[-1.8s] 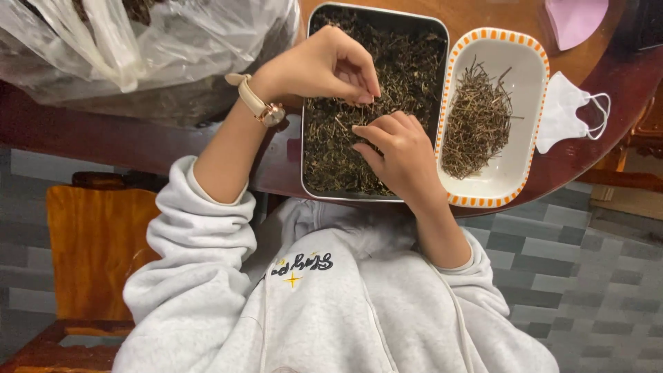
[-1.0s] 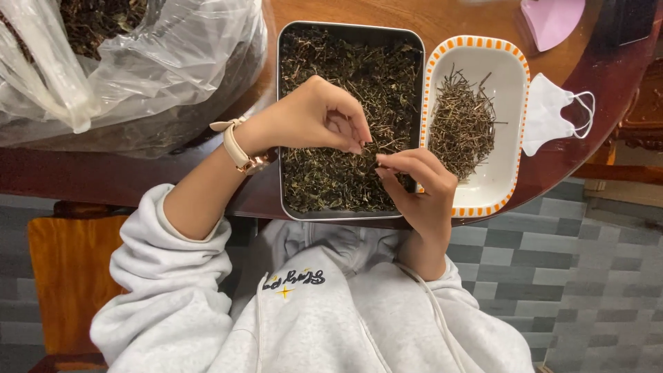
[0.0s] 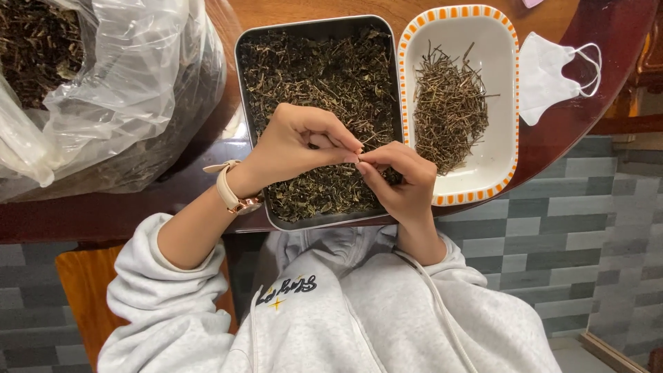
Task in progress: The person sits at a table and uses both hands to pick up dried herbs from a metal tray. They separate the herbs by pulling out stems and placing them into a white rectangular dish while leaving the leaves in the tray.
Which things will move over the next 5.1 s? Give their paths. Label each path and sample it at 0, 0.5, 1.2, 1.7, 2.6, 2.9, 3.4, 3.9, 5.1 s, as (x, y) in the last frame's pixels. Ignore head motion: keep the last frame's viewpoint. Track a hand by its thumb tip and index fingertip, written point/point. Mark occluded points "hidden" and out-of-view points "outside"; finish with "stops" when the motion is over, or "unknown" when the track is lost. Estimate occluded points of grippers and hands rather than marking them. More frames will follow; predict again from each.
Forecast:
dried herb sprig: (359, 156) (366, 163) (454, 131) hidden hidden hidden hidden hidden hidden
left hand: (357, 155)/(360, 144) (360, 162)/(358, 153) (334, 173)/(322, 164) (324, 164)/(317, 162) (311, 149)/(306, 155) (305, 154)/(313, 164) (332, 143)/(315, 155) (338, 150)/(328, 148) (345, 150)/(331, 153)
right hand: (358, 159)/(357, 157) (369, 159)/(371, 158) (460, 129)/(460, 132) (352, 165)/(349, 164) (347, 154)/(352, 158) (348, 154)/(356, 160) (349, 155)/(355, 159) (360, 156)/(362, 156) (347, 162)/(352, 161)

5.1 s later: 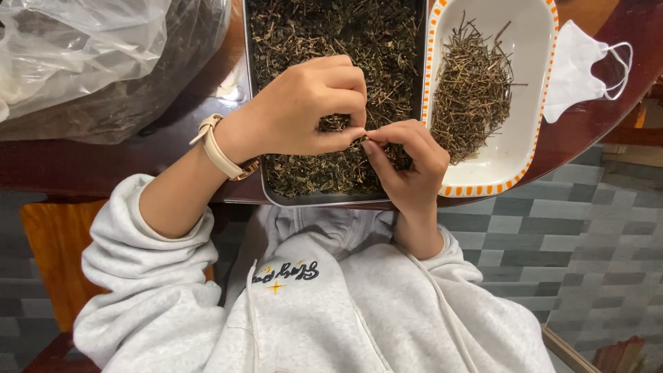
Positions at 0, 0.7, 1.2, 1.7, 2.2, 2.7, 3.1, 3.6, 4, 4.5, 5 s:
dried herb sprig: (362, 139) (380, 138) (487, 110) hidden hidden hidden hidden hidden hidden hidden hidden
dried herb sprig: hidden hidden hidden hidden hidden (348, 115) (354, 116) (369, 119) (370, 126) (370, 132) (377, 138)
left hand: (367, 123)/(351, 125) (382, 127)/(372, 132) (341, 144)/(330, 114) (345, 126)/(334, 129) (341, 105)/(329, 111) (348, 100)/(334, 108) (352, 104)/(337, 111) (361, 116)/(353, 116) (361, 116)/(357, 118) (362, 126)/(357, 126) (370, 138)/(373, 137)
right hand: (365, 138)/(371, 137) (374, 145)/(388, 143) (490, 115)/(494, 113) (412, 138)/(424, 125) (359, 143)/(357, 137) (342, 144)/(348, 126) (353, 138)/(356, 139) (390, 124)/(391, 120) (361, 141)/(368, 141) (372, 138)/(376, 139) (370, 139)/(382, 144)

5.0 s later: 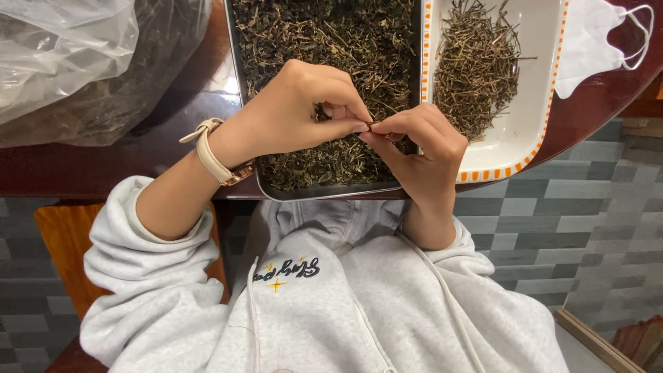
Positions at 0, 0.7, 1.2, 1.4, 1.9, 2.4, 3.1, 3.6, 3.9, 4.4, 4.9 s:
dried herb sprig: (370, 125) (367, 124) (366, 101) (360, 101) (358, 125) (363, 125) hidden hidden hidden hidden hidden
left hand: (363, 126)/(365, 124) (365, 122)/(367, 119) (367, 98)/(361, 99) (357, 94)/(359, 93) (358, 127)/(357, 121) (371, 129)/(356, 124) (332, 131)/(332, 105) (339, 114)/(325, 117) (331, 92)/(322, 92) (310, 153)/(328, 89) (333, 72)/(338, 62)
right hand: (363, 127)/(375, 132) (352, 139)/(377, 132) (339, 128)/(348, 131) (350, 132)/(355, 133) (367, 142)/(379, 145) (359, 133)/(364, 130) (468, 97)/(473, 86) (428, 108)/(444, 93) (367, 128)/(372, 74) (343, 162)/(349, 91) (355, 101)/(366, 65)

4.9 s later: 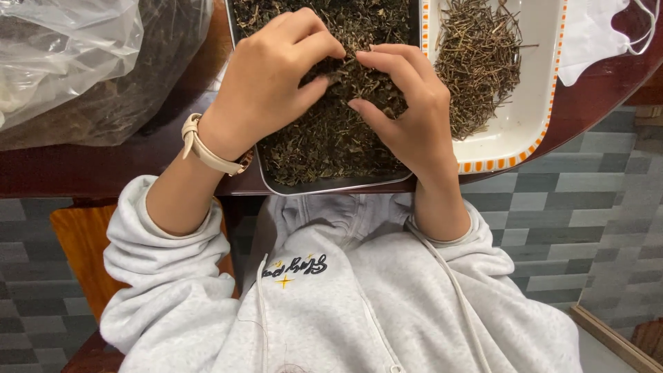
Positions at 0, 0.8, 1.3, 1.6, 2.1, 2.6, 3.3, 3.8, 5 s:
dried herb sprig: hidden (336, 59) (346, 82) (348, 84) (366, 112) (366, 122) (362, 125) (357, 123) (356, 126)
left hand: (330, 66)/(334, 56) (332, 56)/(326, 57) (343, 71)/(319, 72) (345, 79)/(329, 78) (360, 114)/(358, 110) (364, 129)/(356, 130) (354, 124)/(354, 122) (329, 97)/(323, 101) (353, 124)/(343, 118)
right hand: (353, 94)/(361, 58) (345, 108)/(354, 117) (345, 116)/(346, 111) (353, 113)/(355, 122) (364, 119)/(368, 122) (373, 119)/(377, 122) (364, 124)/(363, 116) (359, 128)/(360, 121) (362, 129)/(365, 123)

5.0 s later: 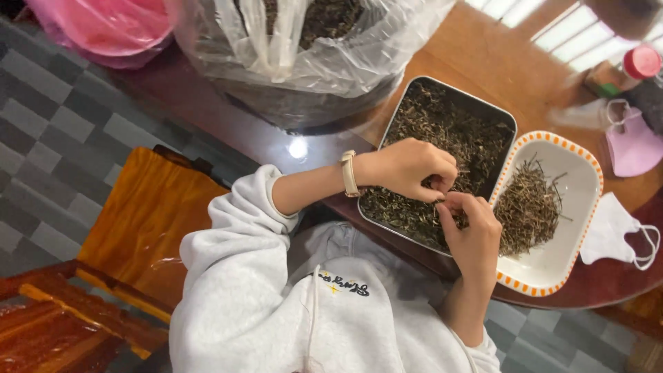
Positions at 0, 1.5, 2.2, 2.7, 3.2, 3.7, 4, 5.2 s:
dried herb sprig: (440, 200) (507, 219) hidden hidden hidden hidden hidden hidden
clump of dried herbs: hidden hidden hidden (441, 183) (464, 181) hidden hidden hidden
left hand: (441, 197)/(438, 189) (433, 192)/(428, 183) (396, 205)/(425, 183) (416, 195)/(437, 178) (453, 180)/(459, 169) (448, 146)/(424, 149) (461, 143)/(450, 152) (454, 167)/(453, 162)
right hand: (439, 205)/(446, 201) (509, 218)/(510, 220) (459, 242)/(459, 224) (426, 214)/(447, 185) (456, 192)/(473, 178) (451, 196)/(454, 191) (399, 181)/(401, 168) (432, 183)/(431, 184)

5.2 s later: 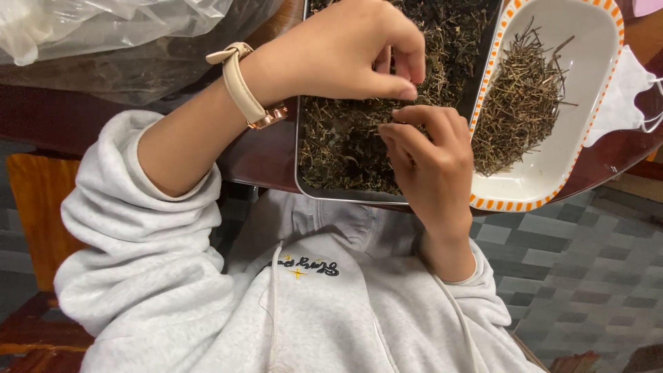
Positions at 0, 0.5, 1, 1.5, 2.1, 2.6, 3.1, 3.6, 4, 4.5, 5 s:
dried herb sprig: (417, 93) (407, 114) (436, 24) (441, 23) (433, 115) (437, 111) (422, 120) (431, 125) (431, 129) (470, 127) hidden
left hand: (412, 95)/(409, 87) (401, 116)/(404, 114) (423, 37)/(420, 35) (428, 37)/(425, 34) (429, 117)/(427, 114) (420, 115)/(414, 112) (414, 123)/(404, 123) (427, 121)/(428, 121) (437, 124)/(429, 123) (410, 108)/(417, 96) (344, 138)/(339, 128)
right hand: (386, 125)/(385, 128) (409, 112)/(416, 116) (314, 128)/(320, 113) (343, 128)/(345, 132) (438, 118)/(444, 126) (455, 116)/(459, 122) (432, 117)/(435, 124) (432, 121)/(440, 128) (418, 135)/(437, 129) (471, 124)/(478, 138) (495, 130)/(513, 125)

